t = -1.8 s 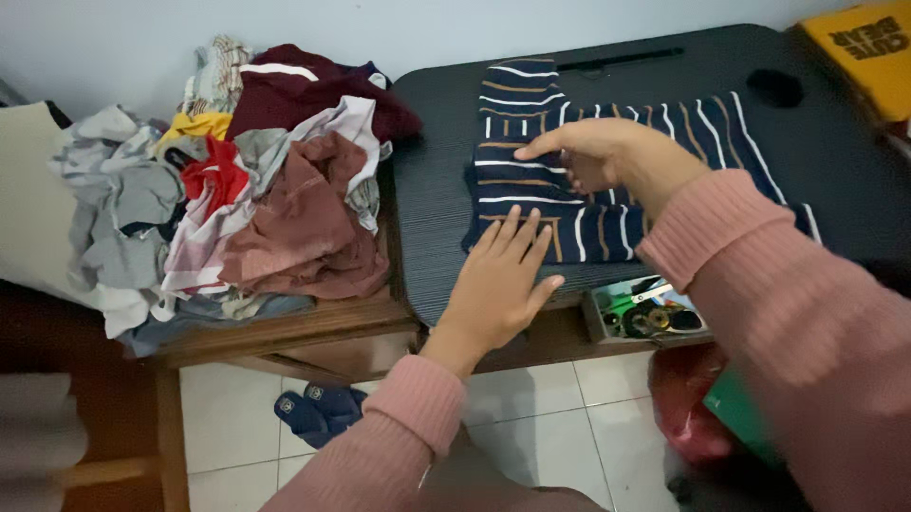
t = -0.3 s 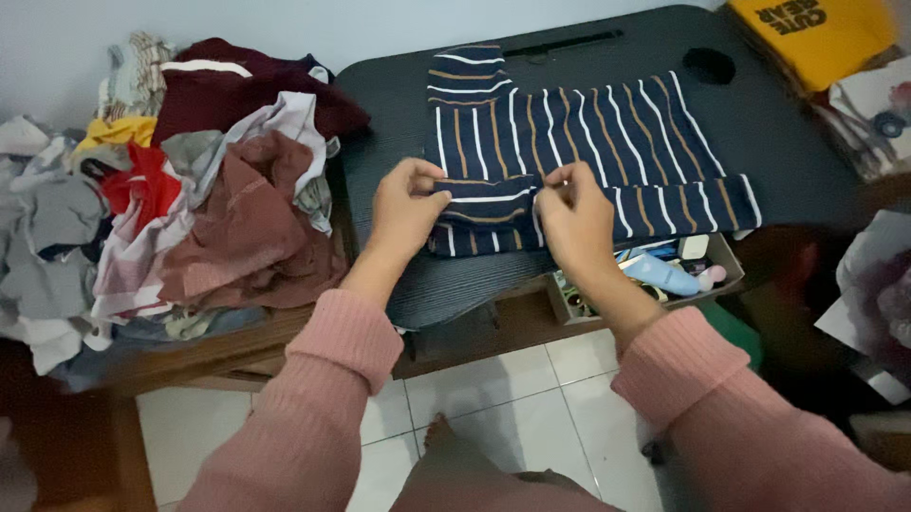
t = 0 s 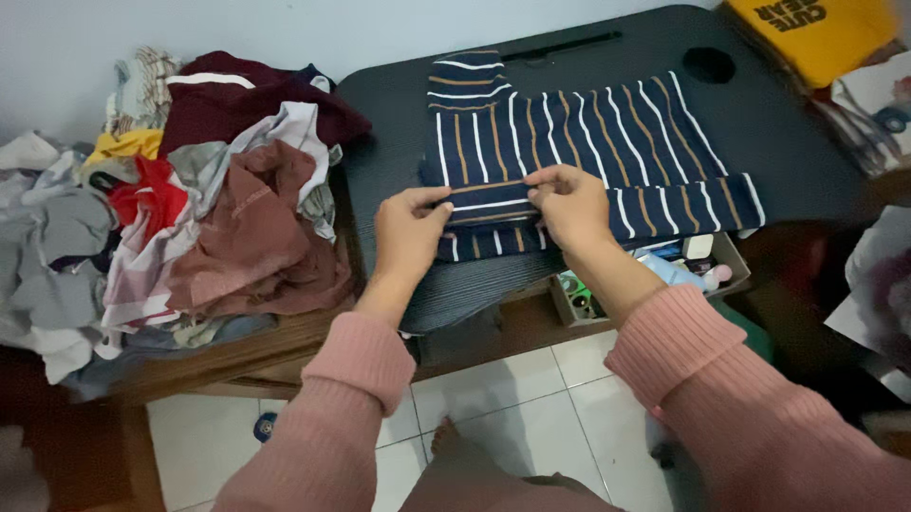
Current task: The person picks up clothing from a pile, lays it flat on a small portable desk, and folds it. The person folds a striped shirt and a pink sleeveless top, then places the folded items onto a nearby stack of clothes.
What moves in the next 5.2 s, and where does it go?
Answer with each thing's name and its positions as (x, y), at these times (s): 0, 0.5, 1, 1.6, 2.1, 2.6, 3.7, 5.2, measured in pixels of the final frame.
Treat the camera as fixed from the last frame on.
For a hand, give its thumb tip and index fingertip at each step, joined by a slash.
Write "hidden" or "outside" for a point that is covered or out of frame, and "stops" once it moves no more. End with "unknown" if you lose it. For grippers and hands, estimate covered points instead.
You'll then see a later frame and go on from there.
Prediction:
navy striped shirt: (576, 156) (575, 155) (585, 168) (578, 174) (572, 175) (578, 184) (589, 176) (586, 176)
left hand: (451, 204)/(447, 187) (512, 238)/(506, 194) (506, 241)/(497, 189) (477, 158)/(492, 142) (514, 142)/(509, 109) (466, 89)/(447, 86) (474, 112)/(470, 115) (472, 141)/(477, 122)
right hand: (528, 189)/(523, 178) (523, 224)/(547, 185) (675, 220)/(710, 182) (658, 172)/(652, 146) (636, 149)/(661, 130) (729, 108)/(752, 96) (745, 190)/(745, 176) (518, 141)/(523, 136)

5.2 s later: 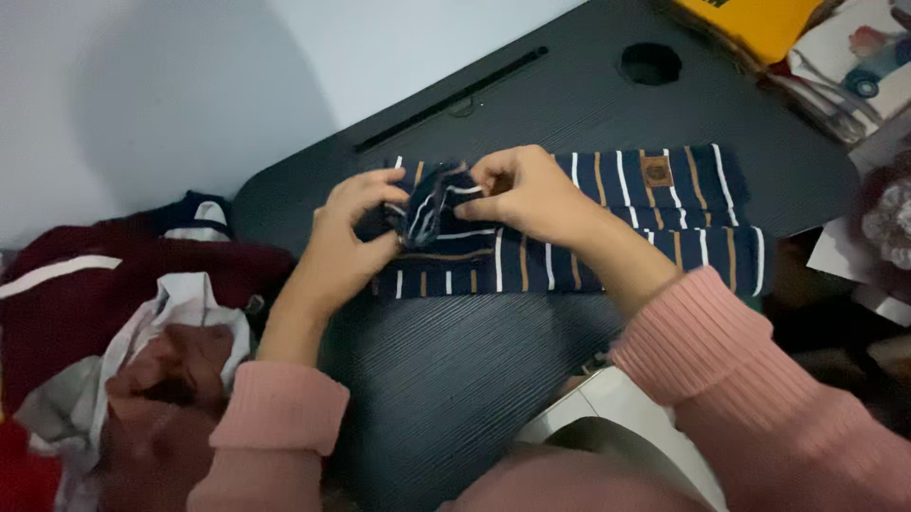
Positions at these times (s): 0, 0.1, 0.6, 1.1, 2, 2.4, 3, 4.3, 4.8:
navy striped shirt: (555, 235) (551, 236) (574, 232) (559, 229) (577, 227) (566, 222) (562, 229) (553, 203) (499, 194)
left hand: (409, 229)/(407, 205) (404, 209)/(403, 188) (409, 187)/(396, 188) (386, 177)/(384, 175) (396, 205)/(379, 202) (483, 217)/(473, 176) (499, 199)/(477, 172) (567, 104)/(581, 111) (429, 161)/(450, 151)
right hand: (463, 213)/(466, 200) (464, 206)/(476, 205) (475, 191)/(490, 170) (420, 232)/(410, 167) (482, 202)/(494, 175) (511, 207)/(522, 166) (775, 203)/(809, 202) (595, 111)/(560, 142) (519, 192)/(513, 156)

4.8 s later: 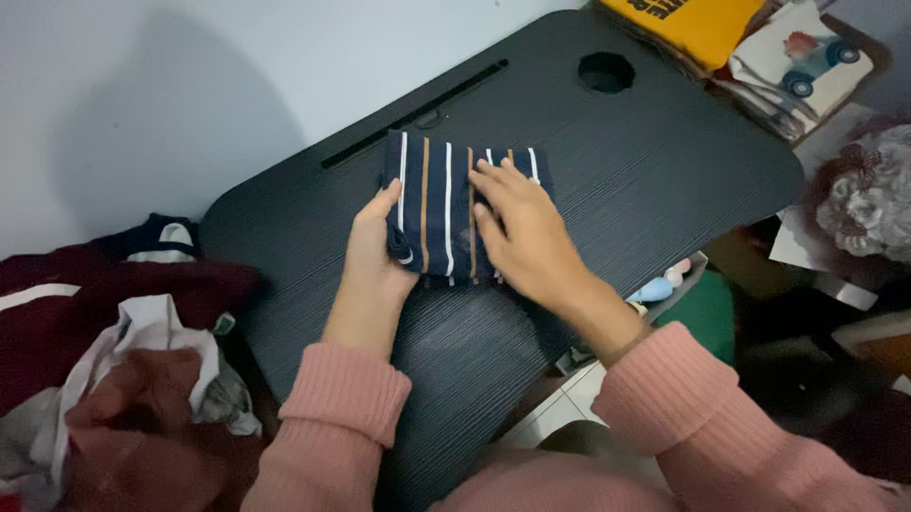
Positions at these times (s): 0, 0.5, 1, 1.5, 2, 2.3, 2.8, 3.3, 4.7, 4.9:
navy striped shirt: (463, 210) (462, 218) (477, 225) (483, 225) (495, 195) (557, 135) (584, 185) (575, 190) (646, 197) (678, 194)
left hand: (394, 181)/(415, 171) (373, 156)/(372, 128) (441, 309)/(418, 174) (435, 190)/(423, 192) (432, 111)/(450, 214) (472, 66)/(514, 73) (506, 140)/(494, 106) (557, 195)/(551, 155) (546, 153)/(569, 157) (593, 163)/(611, 160)
right hand: (479, 207)/(473, 173) (469, 206)/(467, 168) (533, 293)/(532, 170) (552, 189)/(577, 190) (514, 191)/(505, 168) (599, 207)/(572, 184) (621, 230)/(645, 193) (610, 240)/(648, 189) (697, 211)/(677, 177) (745, 211)/(716, 189)

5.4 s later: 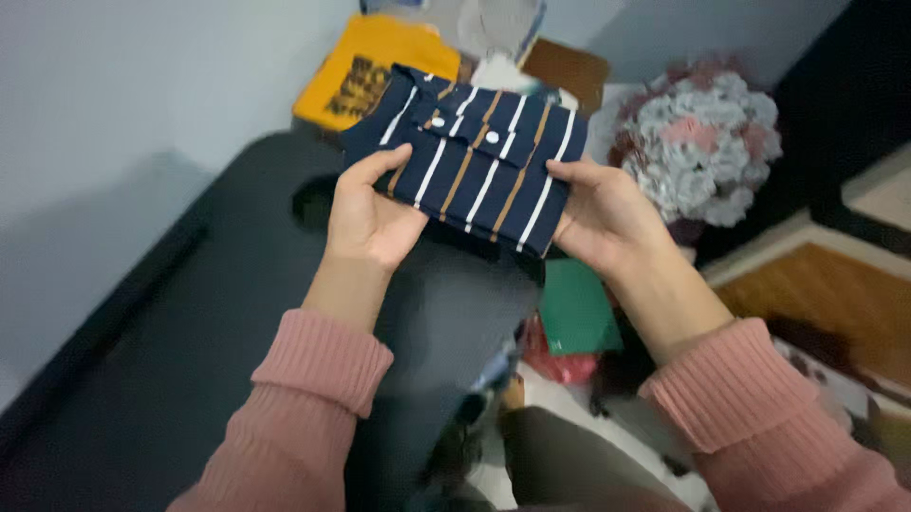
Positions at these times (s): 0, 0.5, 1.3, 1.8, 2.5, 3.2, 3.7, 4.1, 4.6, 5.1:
navy striped shirt: (473, 159) outside (457, 30) (456, 18) (496, 9) stops
pink sleeveless top with yellow print: outside outside outside outside outside outside outside hidden outside (234, 429)
left hand: (402, 146)/(418, 127) outside (393, 20)/(369, 13) (482, 11)/outside (420, 62)/(419, 57) (156, 377)/(131, 379) outside outside outside (189, 417)/(117, 418)
right hand: (552, 165)/(528, 143) outside (510, 36)/(505, 37) (526, 49)/(521, 52) (481, 41)/(475, 43) (255, 300)/(246, 300) outside outside (257, 283)/(199, 285) (360, 347)/(353, 307)

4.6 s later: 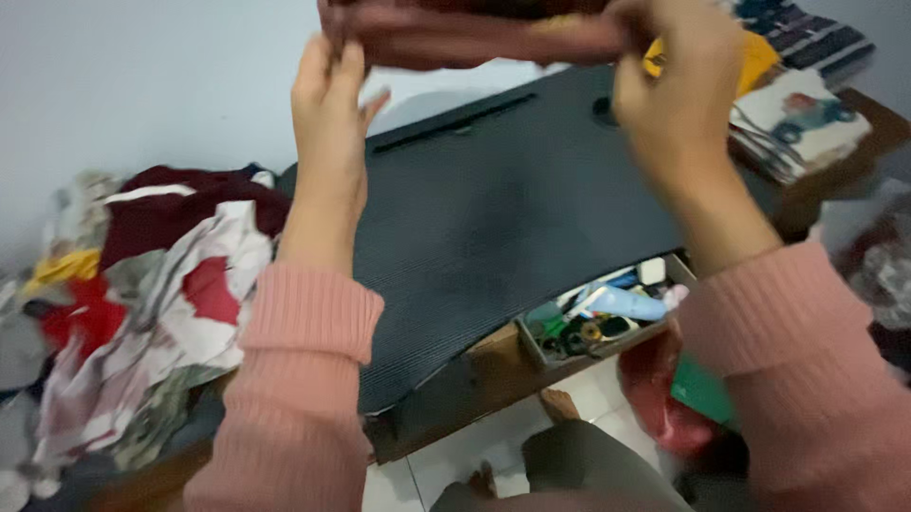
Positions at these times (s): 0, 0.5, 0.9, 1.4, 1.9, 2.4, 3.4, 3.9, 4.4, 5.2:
pink sleeveless top with yellow print: (477, 31) (527, 182) (528, 190) (576, 211) (559, 228) (576, 215) (509, 202) (510, 182) (526, 199) (508, 195)
left hand: (350, 50)/(365, 40) (464, 196)/(432, 174) (526, 184)/(523, 150) (555, 183)/(543, 178) (502, 161)/(521, 157) (521, 192)/(522, 204) (491, 170)/(492, 151) (405, 126)/(404, 123) (474, 200)/(445, 220) (464, 159)/(470, 160)
right hand: (643, 63)/(632, 41) (585, 211)/(596, 182) (571, 149)/(577, 147) (642, 170)/(629, 162) (583, 214)/(583, 219) (642, 160)/(614, 167) (593, 136)/(587, 158) (637, 98)/(621, 114) (537, 200)/(561, 217) (597, 137)/(560, 158)

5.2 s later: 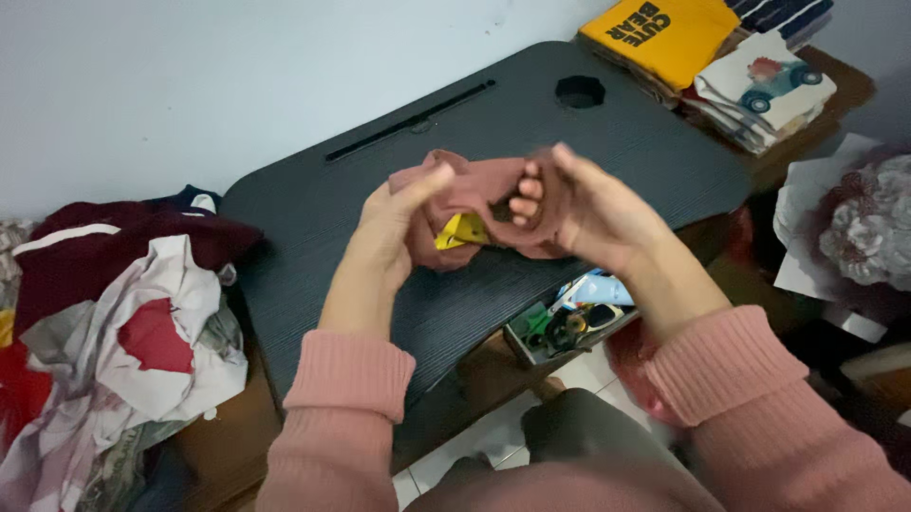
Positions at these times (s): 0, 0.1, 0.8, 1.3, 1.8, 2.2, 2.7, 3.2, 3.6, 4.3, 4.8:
pink sleeveless top with yellow print: (484, 206) (484, 209) (526, 229) (525, 222) (525, 207) (523, 211) (518, 202) (529, 227) (547, 210) (513, 172) (495, 219)
left hand: (431, 169)/(439, 167) (442, 200)/(424, 185) (412, 205)/(402, 228) (405, 214)/(413, 231) (371, 183)/(375, 176) (400, 221)/(378, 194) (358, 169)/(364, 173) (489, 162)/(521, 147) (521, 178)/(493, 170) (354, 112)/(341, 137) (389, 160)/(397, 157)
right hand: (577, 134)/(537, 159) (566, 147)/(550, 172) (663, 165)/(624, 170) (677, 175)/(663, 176) (701, 161)/(687, 170) (695, 164)/(684, 157) (694, 167)/(686, 156) (521, 179)/(531, 167) (575, 147)/(591, 148) (706, 80)/(719, 89) (648, 185)/(627, 179)

